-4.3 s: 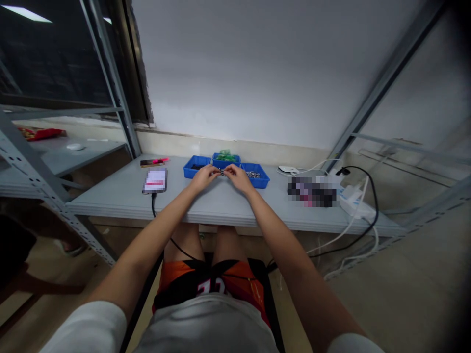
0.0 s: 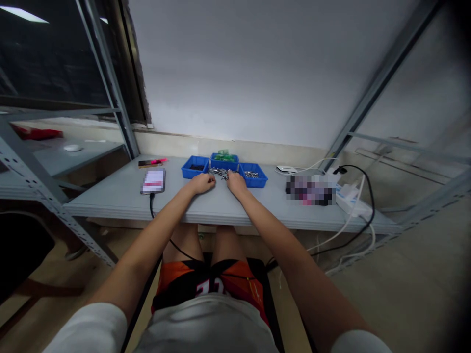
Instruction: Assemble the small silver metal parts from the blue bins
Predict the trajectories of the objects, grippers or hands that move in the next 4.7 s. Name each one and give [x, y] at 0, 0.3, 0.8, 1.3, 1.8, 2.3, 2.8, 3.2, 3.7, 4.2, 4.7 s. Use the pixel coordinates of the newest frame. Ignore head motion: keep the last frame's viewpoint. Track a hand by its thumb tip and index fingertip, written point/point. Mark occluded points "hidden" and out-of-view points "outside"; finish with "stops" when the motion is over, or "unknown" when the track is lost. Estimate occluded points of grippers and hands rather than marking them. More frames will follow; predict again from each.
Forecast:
small silver metal part: [228, 174] [226, 173] [217, 175] [218, 174] [217, 176] [218, 177] [218, 174] [218, 176] stops
left hand: [213, 184]/[215, 185] [214, 181]/[216, 180] [216, 178]/[217, 177] [216, 179]/[217, 179] [214, 175]/[217, 172] [216, 179]/[220, 177] [217, 176]/[218, 174] [217, 182]/[218, 181] [218, 183]/[217, 183] [216, 181]/[217, 181] [219, 180]/[220, 179]
right hand: [231, 179]/[228, 176] [228, 177]/[224, 173] [221, 178]/[216, 178] [221, 176]/[217, 176] [220, 181]/[216, 182] [219, 181]/[215, 180] [220, 177]/[216, 175] [219, 178]/[217, 177] [221, 180]/[216, 179] [222, 177]/[218, 177] [219, 182]/[217, 184]

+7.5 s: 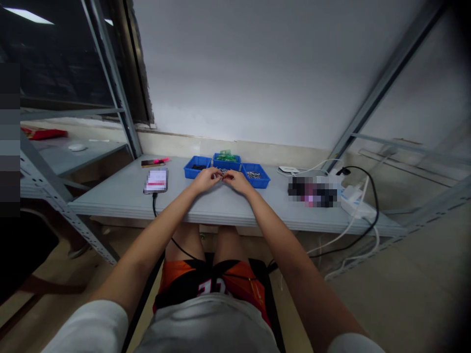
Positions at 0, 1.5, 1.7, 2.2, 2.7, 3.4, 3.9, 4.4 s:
small silver metal part: hidden hidden hidden [231, 173] [224, 175] stops
left hand: [221, 178]/[223, 176] [218, 178]/[219, 177] [220, 186]/[219, 186] [219, 186]/[220, 188] [217, 184]/[219, 182] stops

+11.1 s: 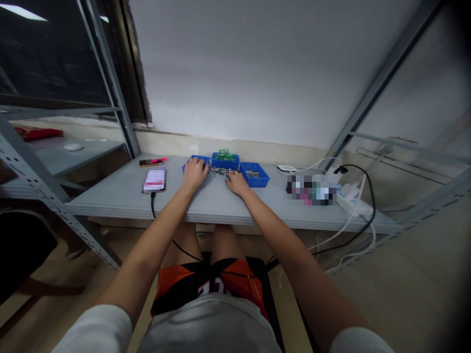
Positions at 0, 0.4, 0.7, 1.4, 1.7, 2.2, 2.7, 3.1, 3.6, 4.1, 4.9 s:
left hand: [207, 165]/[205, 166] [211, 171]/[213, 170] [214, 184]/[216, 183] [216, 183]/[218, 181] [216, 182]/[218, 183] [215, 180]/[217, 180] [216, 176]/[217, 177] [218, 177]/[219, 177] [215, 181]/[217, 180] [219, 176]/[220, 176] [219, 177]/[221, 176]
right hand: [226, 180]/[225, 177] [212, 183]/[212, 182] [221, 182]/[217, 184] [229, 179]/[222, 178] [224, 179]/[218, 177] [222, 177]/[219, 178] [224, 177]/[221, 178] [221, 179]/[219, 180] [222, 173]/[220, 173] stops

